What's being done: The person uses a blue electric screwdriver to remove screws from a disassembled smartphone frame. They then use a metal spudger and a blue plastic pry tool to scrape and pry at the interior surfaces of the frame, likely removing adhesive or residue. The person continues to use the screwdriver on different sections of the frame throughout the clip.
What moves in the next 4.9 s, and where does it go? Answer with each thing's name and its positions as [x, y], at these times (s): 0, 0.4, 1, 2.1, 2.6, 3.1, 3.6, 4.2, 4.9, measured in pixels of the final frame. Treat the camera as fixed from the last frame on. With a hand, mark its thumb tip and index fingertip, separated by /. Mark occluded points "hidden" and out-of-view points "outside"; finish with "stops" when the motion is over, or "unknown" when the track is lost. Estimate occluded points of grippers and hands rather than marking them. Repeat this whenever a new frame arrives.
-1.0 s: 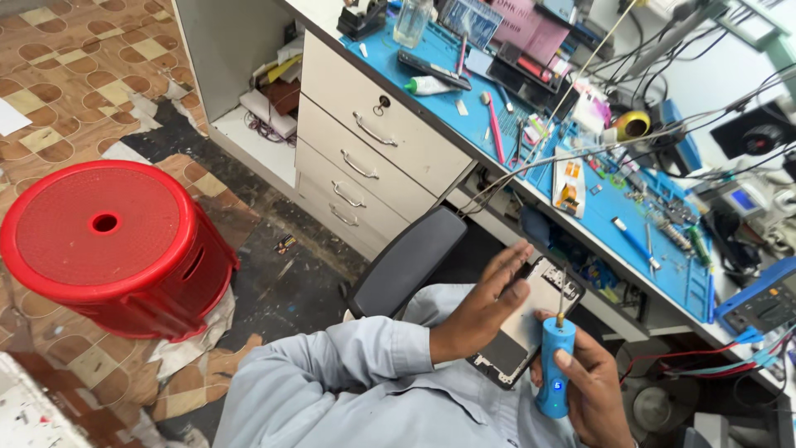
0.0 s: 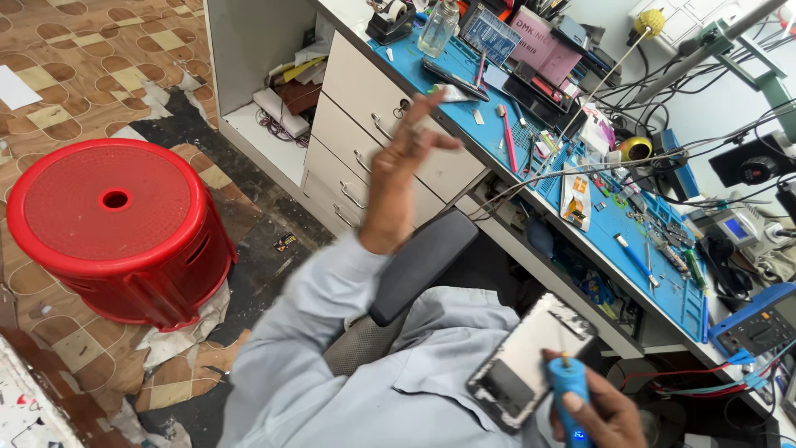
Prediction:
disassembled smartphone frame: [532, 361] [562, 329] [580, 317] [611, 324] [611, 329] [604, 333] [610, 327] [588, 322] [584, 327]
blue electric screwdriver: [571, 401] [597, 382] [599, 374] [586, 385] [587, 389] [583, 389] [588, 385] [586, 382] [572, 384]
left hand: [428, 134]/[456, 147] [431, 208]/[418, 219] [521, 284]/[514, 274] [560, 335]/[562, 306] [554, 311]/[562, 304] [547, 314]/[547, 308] [560, 311]/[556, 300] [549, 296]/[538, 300] [556, 313]/[525, 311]
right hand: [557, 389]/[548, 355] [603, 373]/[583, 336] [599, 370]/[591, 336] [585, 392]/[600, 351] [585, 398]/[605, 355] [575, 393]/[593, 358] [581, 384]/[596, 350] [588, 383]/[592, 342] [564, 385]/[571, 347]

